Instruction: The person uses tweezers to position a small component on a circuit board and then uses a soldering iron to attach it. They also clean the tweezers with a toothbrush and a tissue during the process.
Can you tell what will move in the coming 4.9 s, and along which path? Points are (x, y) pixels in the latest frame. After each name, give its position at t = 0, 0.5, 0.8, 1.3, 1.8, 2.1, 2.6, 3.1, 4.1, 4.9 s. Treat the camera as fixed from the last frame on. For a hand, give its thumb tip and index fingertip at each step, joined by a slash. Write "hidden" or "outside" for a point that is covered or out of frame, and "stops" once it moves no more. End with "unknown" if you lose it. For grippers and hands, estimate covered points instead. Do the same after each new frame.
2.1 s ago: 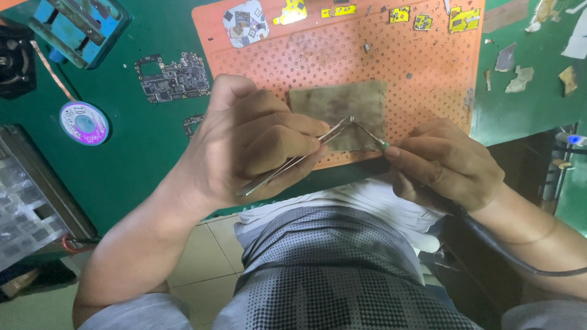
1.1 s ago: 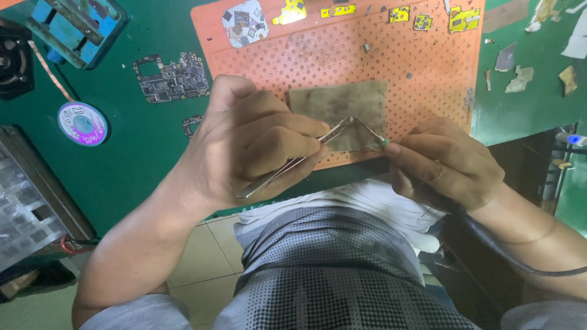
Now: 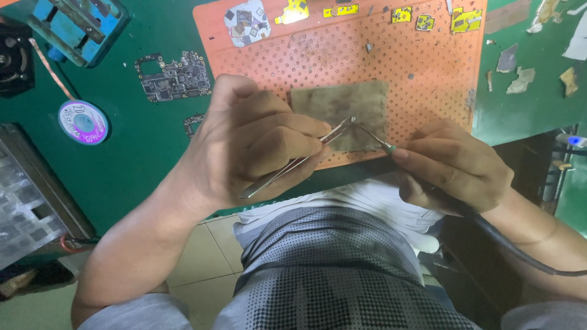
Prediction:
soldering iron: (431, 181) (439, 184) (434, 183) (431, 182) (430, 181) (431, 181) (437, 183) (444, 185) (431, 187) (431, 185)
left hand: (326, 147)/(311, 154) (330, 154)/(315, 155) (327, 150)/(314, 154) (327, 153)/(315, 157) (326, 152)/(316, 156) (326, 153)/(315, 155) (326, 155)/(313, 157) (328, 153)/(315, 155) (330, 156)/(318, 160) (330, 156)/(320, 161)
right hand: (398, 172)/(399, 154) (410, 181)/(408, 163) (404, 181)/(405, 159) (402, 183)/(401, 157) (400, 181)/(400, 155) (402, 183)/(400, 155) (412, 184)/(408, 159) (411, 174)/(414, 156) (397, 177)/(399, 161) (397, 175)/(400, 158)

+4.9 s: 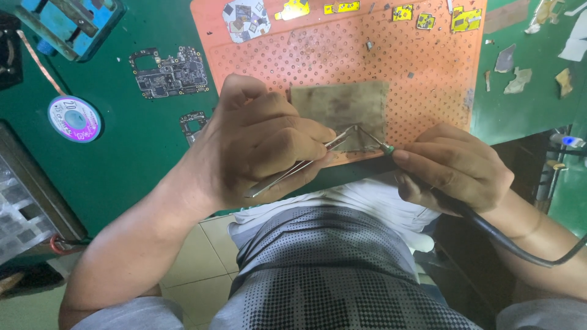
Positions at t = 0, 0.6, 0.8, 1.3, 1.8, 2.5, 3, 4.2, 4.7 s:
metal tweezers: (301, 163) (300, 164) (300, 164) (300, 175) (299, 176) (300, 178) (297, 169) stops
soldering iron: (430, 182) (431, 186) (436, 188) (445, 188) (445, 189) (445, 189) (434, 185) (429, 183) (438, 186)
tiny chip component: (356, 126) (355, 127) (355, 127) (355, 141) (351, 145) (352, 147) (351, 131) stops
left hand: (329, 153)/(320, 158) (328, 151)/(320, 157) (330, 151)/(316, 157) (336, 163)/(317, 165) (334, 159)/(316, 167) (337, 159)/(319, 168) (329, 148)/(312, 158) (328, 149)/(315, 159) (329, 152)/(308, 161)
right hand: (397, 173)/(399, 156) (397, 176)/(398, 159) (401, 181)/(401, 164) (409, 182)/(410, 164) (409, 180)/(409, 163) (407, 177)/(409, 163) (401, 177)/(401, 158) (395, 172)/(396, 158) (404, 176)/(405, 160)

